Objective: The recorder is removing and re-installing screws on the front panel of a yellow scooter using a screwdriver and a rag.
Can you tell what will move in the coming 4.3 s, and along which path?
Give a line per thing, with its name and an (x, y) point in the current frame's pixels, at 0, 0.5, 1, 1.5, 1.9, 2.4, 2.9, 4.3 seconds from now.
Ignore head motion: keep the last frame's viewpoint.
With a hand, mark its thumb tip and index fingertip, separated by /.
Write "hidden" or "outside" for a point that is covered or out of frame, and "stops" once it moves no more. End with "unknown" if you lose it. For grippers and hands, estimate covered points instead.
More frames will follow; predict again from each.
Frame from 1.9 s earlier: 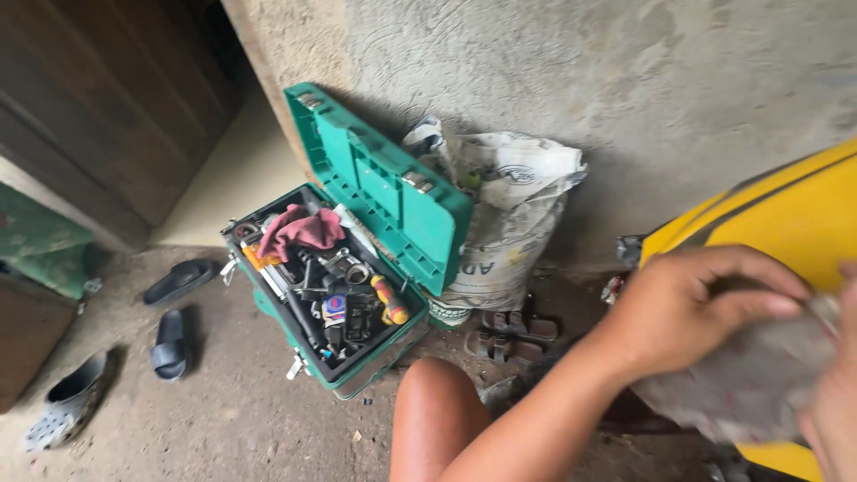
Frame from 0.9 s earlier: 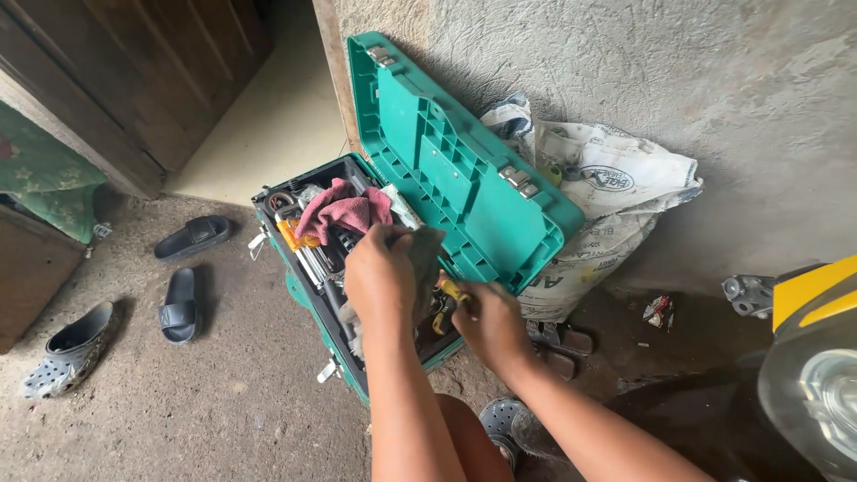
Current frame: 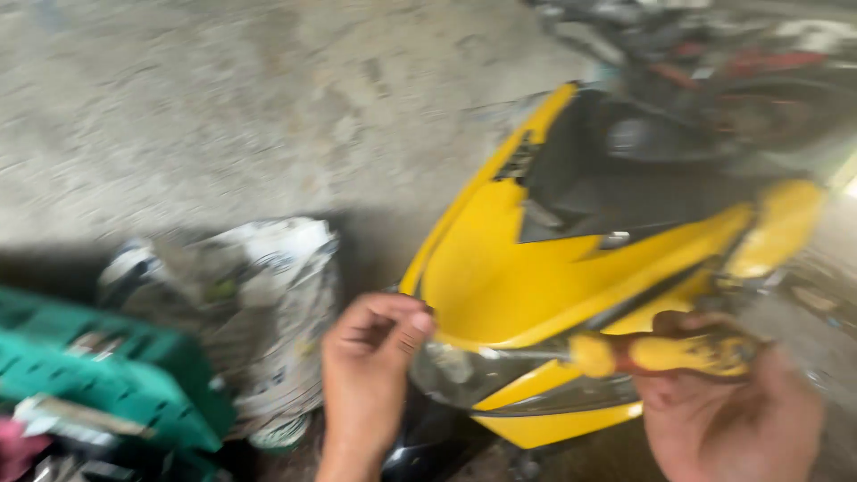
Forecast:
yellow and red screwdriver: (627, 353) outside (815, 342) (778, 348) (789, 367) (677, 375) (663, 368) (668, 376)
small screw: (428, 309) (650, 319) (613, 300) (599, 298) (613, 309) (606, 313) stops
left hand: (421, 320)/(416, 311) (641, 321)/(639, 310) (600, 299)/(600, 294) (588, 300)/(589, 291) (598, 310)/(600, 302) (591, 311)/(597, 306) (590, 317)/(592, 308) (590, 312)/(588, 307)
right hand: (768, 353)/(685, 326) outside (830, 376)/(767, 317) (707, 377)/(700, 328) (704, 367)/(714, 324) (708, 391)/(640, 349) (697, 402)/(681, 375) (700, 378)/(652, 343)

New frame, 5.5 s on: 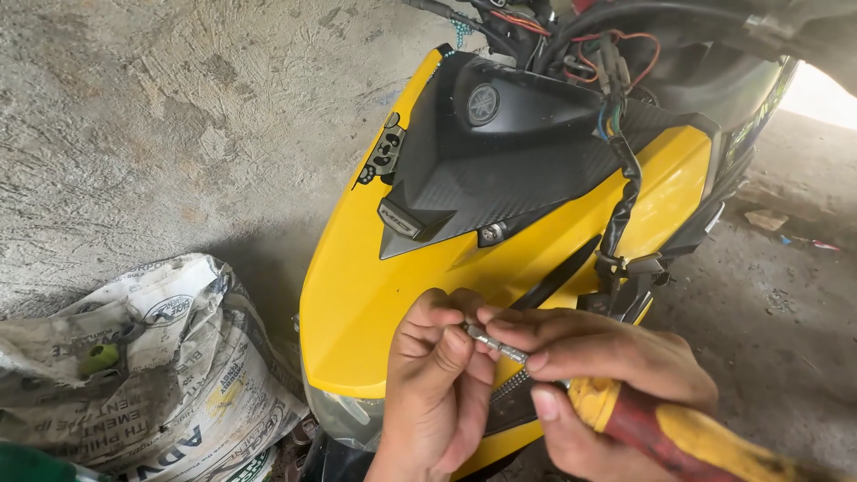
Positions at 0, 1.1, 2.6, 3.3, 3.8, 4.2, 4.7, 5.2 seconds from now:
yellow and red screwdriver: (636, 419) (637, 427) (619, 432) (649, 402) (649, 427) (609, 444) (592, 447) (582, 448)
small screw: (465, 325) (477, 326) (462, 326) (470, 327) (484, 320) (486, 326) (488, 324) (482, 320)
left hand: (458, 331)/(456, 322) (470, 340)/(462, 334) (456, 336)/(452, 330) (461, 331)/(461, 327) (469, 323)/(467, 306) (478, 331)/(463, 312) (482, 330)/(461, 313) (476, 325)/(456, 310)
right hand: (536, 383)/(539, 360) (540, 375)/(542, 364) (527, 375)/(530, 366) (553, 365)/(552, 346) (557, 380)/(558, 361) (542, 384)/(555, 373) (539, 387)/(555, 379) (528, 389)/(543, 386)

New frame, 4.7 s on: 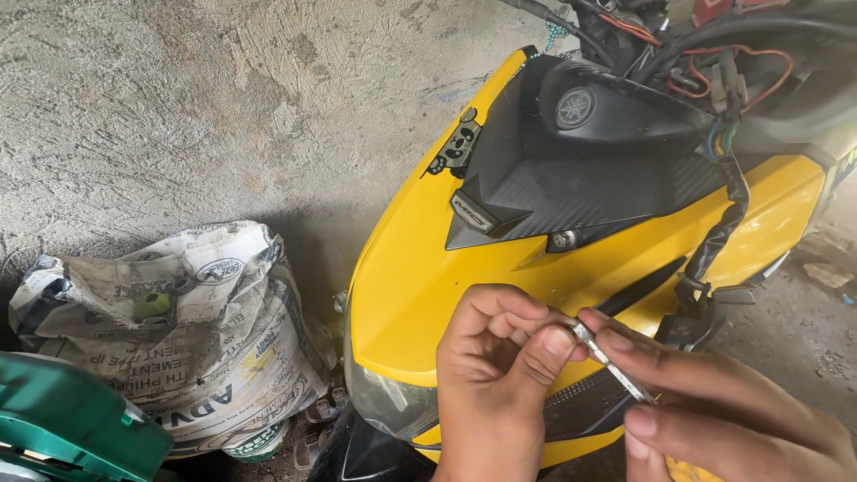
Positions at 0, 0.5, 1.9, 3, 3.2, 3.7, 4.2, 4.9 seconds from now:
yellow and red screwdriver: (688, 470) (676, 469) (684, 469) outside (760, 456) (739, 462) (846, 466) (740, 463)
small screw: (569, 327) (563, 322) (565, 329) (611, 382) (623, 395) (617, 383) (595, 353) (575, 334)
left hand: (563, 332)/(539, 312) (557, 326)/(535, 307) (558, 330)/(530, 301) (603, 378)/(560, 294) (612, 392)/(566, 293) (605, 382)/(557, 293) (588, 348)/(553, 297) (567, 331)/(534, 281)
right hand: (626, 399)/(652, 393) (611, 399)/(636, 397) (613, 405)/(639, 393) (799, 427)/(766, 412) (651, 399)/(656, 377) (625, 386)/(638, 372) (740, 411)/(694, 363) (635, 388)/(643, 371)

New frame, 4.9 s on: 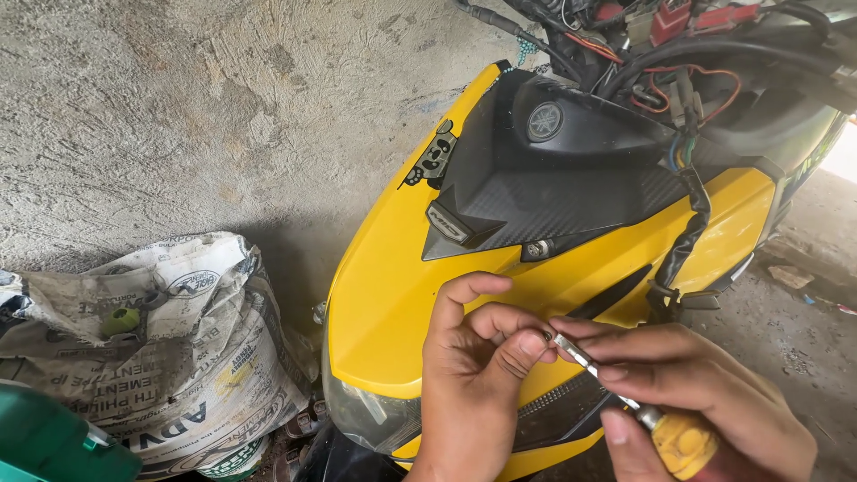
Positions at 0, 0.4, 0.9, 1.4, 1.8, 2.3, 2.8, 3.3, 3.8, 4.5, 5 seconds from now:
yellow and red screwdriver: (699, 455) (678, 453) (672, 452) (666, 455) (676, 451) (680, 457) (680, 462) (684, 468) (682, 465) (751, 467) (706, 439)
small screw: (549, 336) (547, 331) (547, 332) (544, 328) (549, 328) (543, 326) (542, 325) (541, 326) (545, 332) (561, 346) (584, 368)
left hand: (541, 333)/(509, 286) (540, 332)/(506, 283) (542, 334)/(506, 285) (537, 331)/(504, 280) (541, 331)/(504, 280) (540, 330)/(505, 281) (539, 327)/(506, 277) (536, 328)/(504, 277) (541, 332)/(506, 279) (549, 341)/(511, 282) (574, 363)/(536, 280)
right hand: (603, 388)/(610, 371) (588, 383)/(596, 365) (585, 386)/(588, 367) (583, 390)/(588, 369) (587, 387)/(595, 365) (581, 384)/(590, 364) (585, 374)/(599, 367) (581, 385)/(594, 372) (584, 382)/(594, 373) (629, 410)/(622, 393) (605, 372)/(607, 348)

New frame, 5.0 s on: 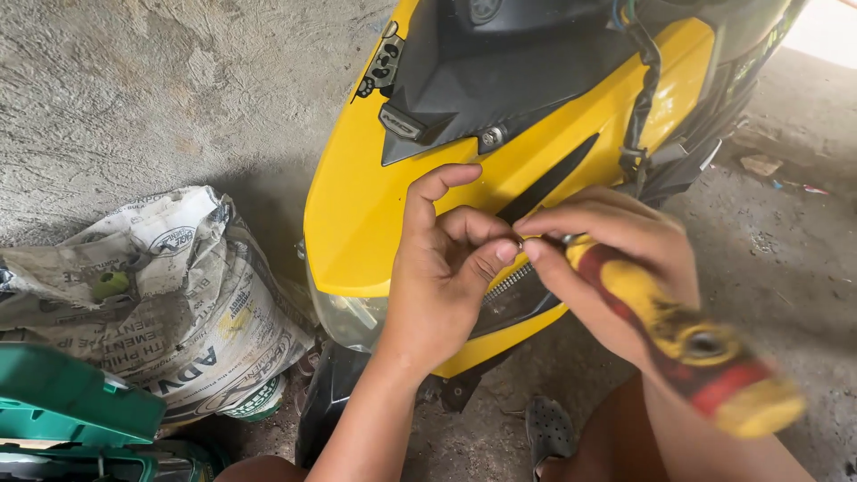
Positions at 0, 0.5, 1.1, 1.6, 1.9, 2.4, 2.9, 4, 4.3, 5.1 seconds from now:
yellow and red screwdriver: (623, 281) (608, 298) (593, 307) (690, 278) (637, 301) (617, 304) (610, 307) (615, 319) (599, 334) (609, 322)
small screw: (520, 245) (519, 242) (522, 224) (503, 218) (496, 219) (484, 216) (484, 219) (491, 228) (485, 224) (486, 223)
left hand: (512, 244)/(471, 173) (510, 236)/(475, 178) (509, 234)/(523, 232) (490, 220)/(499, 217) (486, 219)/(498, 216) (474, 217)/(489, 216) (476, 221)/(490, 223) (483, 228)/(494, 232) (477, 224)/(492, 228) (478, 222)/(492, 231)
right hand: (539, 245)/(535, 220) (523, 256)/(536, 235) (532, 240)/(542, 218) (580, 260)/(569, 232) (540, 265)/(550, 243) (522, 273)/(524, 256) (519, 266)/(524, 249) (526, 288)/(522, 268) (516, 288)/(514, 272) (516, 277)/(518, 265)

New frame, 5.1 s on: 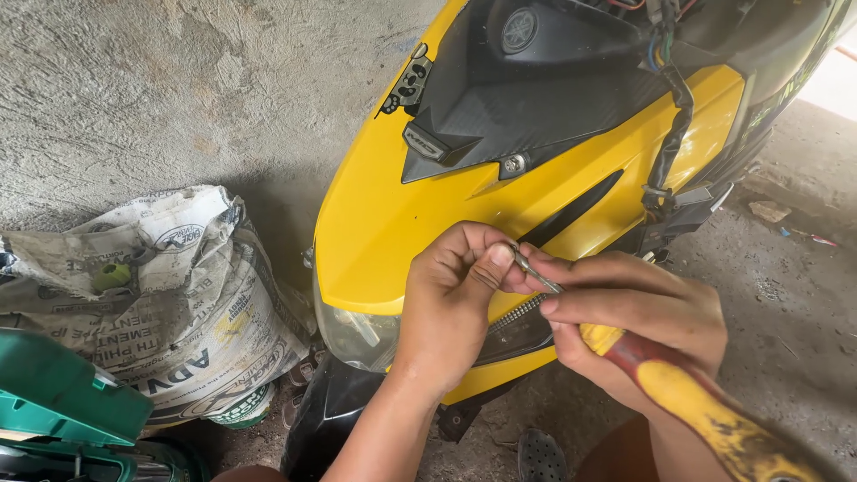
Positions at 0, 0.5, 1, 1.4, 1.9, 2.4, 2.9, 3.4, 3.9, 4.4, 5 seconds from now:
yellow and red screwdriver: (641, 361) (724, 361) (646, 357) (641, 342) (677, 340) (663, 350) (662, 348) (652, 346) (643, 354) (641, 351) (711, 323)
small screw: (512, 246) (533, 257) (553, 290) (558, 277) (522, 249) (523, 252) (519, 256) (511, 253) stops
left hand: (504, 245)/(517, 255) (521, 258)/(527, 257) (548, 288)/(546, 287) (547, 282)/(553, 277) (513, 254)/(520, 248) (513, 256)/(518, 249) (513, 259)/(509, 253) (510, 258)/(505, 255) stops
right hand: (542, 305)/(548, 294) (600, 304)/(601, 287) (551, 296)/(570, 269) (557, 287)/(574, 256) (573, 295)/(582, 268) (570, 319)/(573, 296) (561, 312)/(567, 300) (557, 307)/(561, 294) (549, 316)/(553, 306) (552, 312)/(558, 302) (608, 290)/(615, 277)

